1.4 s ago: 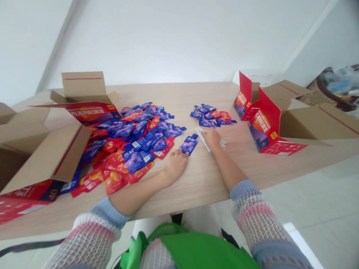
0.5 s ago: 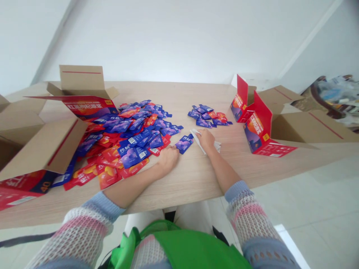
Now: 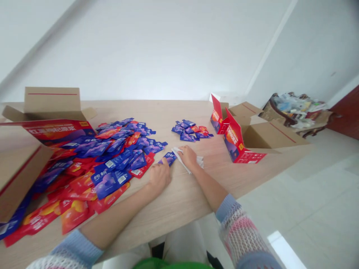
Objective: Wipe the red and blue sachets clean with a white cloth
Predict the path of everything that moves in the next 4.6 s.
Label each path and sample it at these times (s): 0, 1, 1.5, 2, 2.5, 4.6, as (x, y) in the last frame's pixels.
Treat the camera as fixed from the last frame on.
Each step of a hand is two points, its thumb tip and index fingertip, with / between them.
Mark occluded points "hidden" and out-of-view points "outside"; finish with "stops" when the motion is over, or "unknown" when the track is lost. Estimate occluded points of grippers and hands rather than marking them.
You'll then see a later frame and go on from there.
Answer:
white cloth: (182, 159) (174, 163) (173, 168) (178, 164) (175, 169) (180, 165)
blue sachet: (168, 159) (160, 158) (162, 167) (164, 163) (162, 166) (166, 166)
left hand: (166, 172)/(164, 164) (158, 163)/(157, 164) (157, 166)/(163, 165) (162, 166)/(161, 166) (160, 170)/(162, 167) (161, 167)/(164, 172)
right hand: (179, 153)/(178, 150) (173, 154)/(172, 151) (169, 159)/(168, 156) (175, 155)/(174, 152) (171, 160)/(169, 156) (177, 156)/(178, 152)

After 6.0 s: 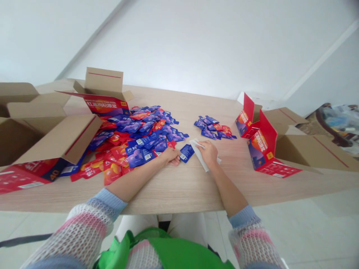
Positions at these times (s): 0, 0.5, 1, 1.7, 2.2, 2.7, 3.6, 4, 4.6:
white cloth: (199, 155) (192, 158) (195, 159) (198, 155) (192, 158) (200, 155) (200, 156) (196, 167) (189, 170)
blue sachet: (186, 153) (184, 157) (183, 153) (184, 158) (185, 162) (187, 157) (187, 156) (186, 154) (178, 166)
right hand: (197, 145)/(196, 143) (188, 149)/(188, 148) (191, 147)/(190, 145) (195, 146)/(196, 143) (188, 149)/(189, 148) (197, 144)/(197, 142) (194, 147)/(196, 145) (185, 162)/(185, 159) (182, 157)/(181, 154)

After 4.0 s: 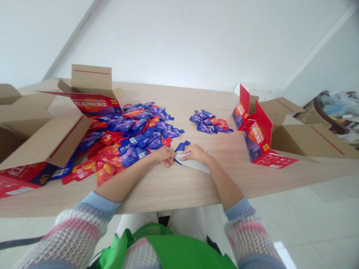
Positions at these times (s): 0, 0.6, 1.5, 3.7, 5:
white cloth: (192, 163) (185, 166) (198, 152) (211, 139) (190, 153)
blue sachet: (181, 150) (174, 163) (183, 153) hidden hidden
left hand: (175, 158)/(174, 162) (172, 158)/(169, 160) (180, 159)/(174, 148) (208, 134)/(210, 129) (184, 164)/(169, 136)
right hand: (181, 158)/(181, 156) (177, 153)/(176, 151) (194, 140)/(198, 139) (219, 130)/(218, 128) (186, 145)/(190, 141)

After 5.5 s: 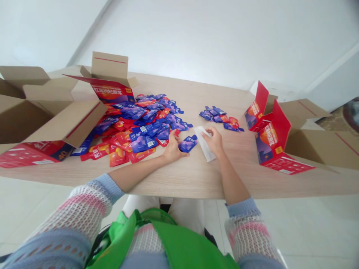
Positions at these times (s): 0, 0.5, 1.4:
white cloth: (204, 143) (193, 146) (193, 153)
right hand: (201, 134)/(204, 132) (189, 140)/(190, 139) (185, 145)/(183, 143)

